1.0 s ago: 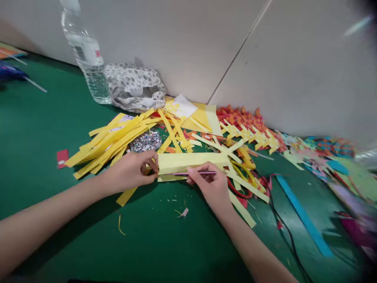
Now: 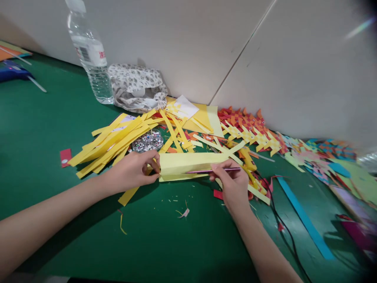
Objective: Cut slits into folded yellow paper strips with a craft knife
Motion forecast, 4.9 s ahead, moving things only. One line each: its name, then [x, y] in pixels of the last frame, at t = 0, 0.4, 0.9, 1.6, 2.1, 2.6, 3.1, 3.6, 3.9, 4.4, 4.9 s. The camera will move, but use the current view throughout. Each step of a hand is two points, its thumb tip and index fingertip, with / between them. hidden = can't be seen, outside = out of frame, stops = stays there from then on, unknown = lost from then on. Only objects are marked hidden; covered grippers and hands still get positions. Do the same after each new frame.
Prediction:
purple craft knife: [214, 171] [212, 172] [207, 173] [203, 173] [192, 175] [192, 176] [194, 177] [192, 177] [194, 177] [193, 180] [193, 183]
right hand: [211, 164]/[217, 171] [209, 164]/[216, 172] [206, 166]/[211, 173] [201, 167]/[206, 174] [189, 170]/[194, 175] [188, 172]/[193, 176] [191, 174]/[195, 177] [188, 174]/[192, 177] [189, 173]/[194, 177] [189, 176]/[194, 180] [191, 179]/[197, 182]

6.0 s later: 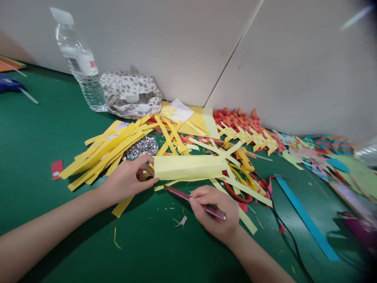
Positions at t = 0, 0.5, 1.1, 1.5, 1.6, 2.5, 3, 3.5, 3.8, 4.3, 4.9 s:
purple craft knife: [196, 202] [205, 199] [221, 174] [219, 175] [217, 177] [213, 176] [208, 177] stops
pale yellow folded paper sheet: [189, 167] [188, 170] [184, 164] [185, 164] [185, 164] [180, 162] stops
left hand: [155, 179]/[153, 169] [152, 175]/[149, 166] [151, 170]/[145, 163] [160, 174]/[159, 169] [168, 181]/[168, 174] [169, 184]/[176, 185] stops
right hand: [193, 198]/[197, 205] [201, 194]/[206, 206] [222, 165]/[226, 175] [218, 168]/[222, 176] [217, 169]/[220, 178] [213, 170]/[218, 177] [208, 170]/[213, 178] [205, 173]/[213, 179] stops

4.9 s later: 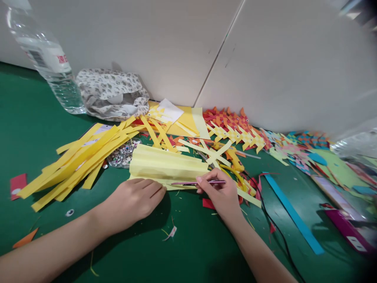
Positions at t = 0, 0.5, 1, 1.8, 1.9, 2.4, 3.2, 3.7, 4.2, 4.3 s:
purple craft knife: [199, 183] [201, 181] [196, 182] [197, 182] [196, 182] [195, 182] [201, 181] [208, 173] [198, 182] [192, 189]
left hand: [158, 192]/[162, 193] [158, 191]/[163, 192] [157, 191]/[162, 193] [157, 192]/[161, 194] [157, 192]/[163, 195] [156, 193]/[162, 194] [156, 192]/[164, 193] [154, 184]/[156, 188] [163, 182]/[163, 185] [159, 189]/[159, 193]
right hand: [196, 177]/[204, 184] [201, 174]/[207, 183] [196, 174]/[203, 182] [196, 174]/[203, 182] [195, 174]/[202, 182] [195, 175]/[202, 183] [199, 175]/[208, 183] [210, 168]/[215, 173] [198, 178]/[200, 179] [197, 184]/[198, 187]

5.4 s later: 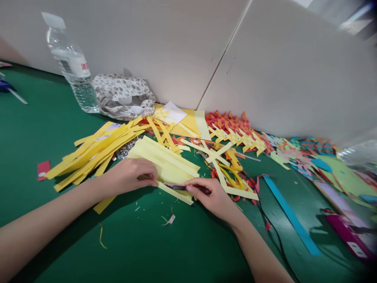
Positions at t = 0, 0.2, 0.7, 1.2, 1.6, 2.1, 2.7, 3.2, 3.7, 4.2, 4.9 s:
purple craft knife: [187, 188] [187, 188] [190, 190] [186, 186] [187, 189] [193, 191] [202, 200] [209, 204] [197, 194] [206, 201] [209, 208]
left hand: [156, 183]/[152, 184] [156, 182]/[153, 184] [157, 182]/[153, 184] [153, 185]/[151, 185] [155, 181]/[153, 183] [154, 182]/[152, 184] [163, 187]/[154, 183] stops
right hand: [186, 188]/[178, 186] [186, 188]/[178, 188] [190, 189]/[184, 192] [188, 185]/[183, 187] [185, 188]/[179, 189] [192, 190]/[187, 193] [198, 201]/[191, 201] [210, 204]/[204, 205] [200, 194]/[194, 195] [202, 200]/[195, 201] [212, 206]/[204, 205]

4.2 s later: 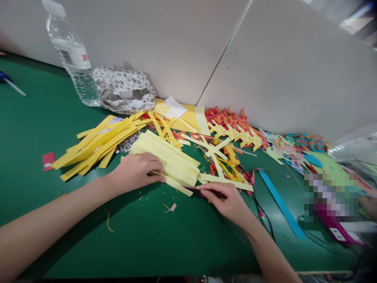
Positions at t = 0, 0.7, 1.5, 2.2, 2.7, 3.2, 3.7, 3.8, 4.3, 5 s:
purple craft knife: [205, 191] [208, 198] [219, 203] [201, 188] [218, 203] [185, 156] [185, 156] [185, 156] [187, 155] [189, 155]
pale yellow folded paper sheet: [166, 160] [165, 161] [165, 161] [165, 160] [165, 162] [163, 161] [161, 158] [161, 157] [160, 156] [163, 153]
left hand: [165, 178]/[156, 177] [165, 178]/[157, 176] [166, 178]/[157, 177] [162, 178]/[156, 177] [163, 178]/[163, 177] [163, 183]/[168, 185] [163, 186]/[169, 187] [165, 184]/[171, 184] [168, 191]/[174, 190] [159, 178]/[169, 178]
right hand: [202, 191]/[195, 191] [211, 196]/[203, 195] [223, 202]/[215, 202] [200, 188]/[193, 189] [223, 202]/[218, 203] [175, 178]/[186, 153] [174, 174]/[184, 154] [174, 175]/[185, 153] [176, 172]/[187, 153] [179, 171]/[190, 153]

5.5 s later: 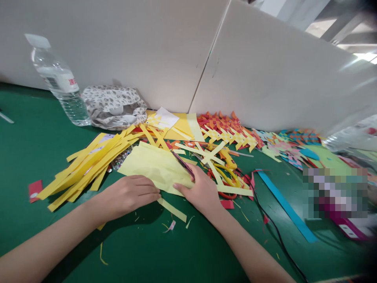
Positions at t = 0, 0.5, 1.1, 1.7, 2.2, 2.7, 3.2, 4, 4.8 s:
purple craft knife: [184, 164] [184, 165] [194, 161] [199, 158] [219, 152] [224, 150] [199, 173] [189, 176] [179, 182]
pale yellow folded paper sheet: [156, 167] [157, 167] [159, 162] [161, 160] [167, 166] [170, 173] [174, 171] [176, 174] [176, 173]
left hand: [152, 200]/[162, 199] [151, 198]/[161, 197] [152, 189]/[160, 182] [157, 190]/[162, 183] [136, 149]/[141, 154] [155, 176]/[155, 170] [148, 169]/[149, 172] [149, 190]/[142, 196] [147, 190]/[142, 195]
right hand: [175, 184]/[185, 164] [177, 183]/[185, 165] [191, 173]/[193, 162] [191, 172]/[199, 164] [205, 171]/[216, 163] [225, 158]/[219, 161] [204, 168]/[201, 170] [194, 166]/[194, 173] [176, 179]/[182, 181]

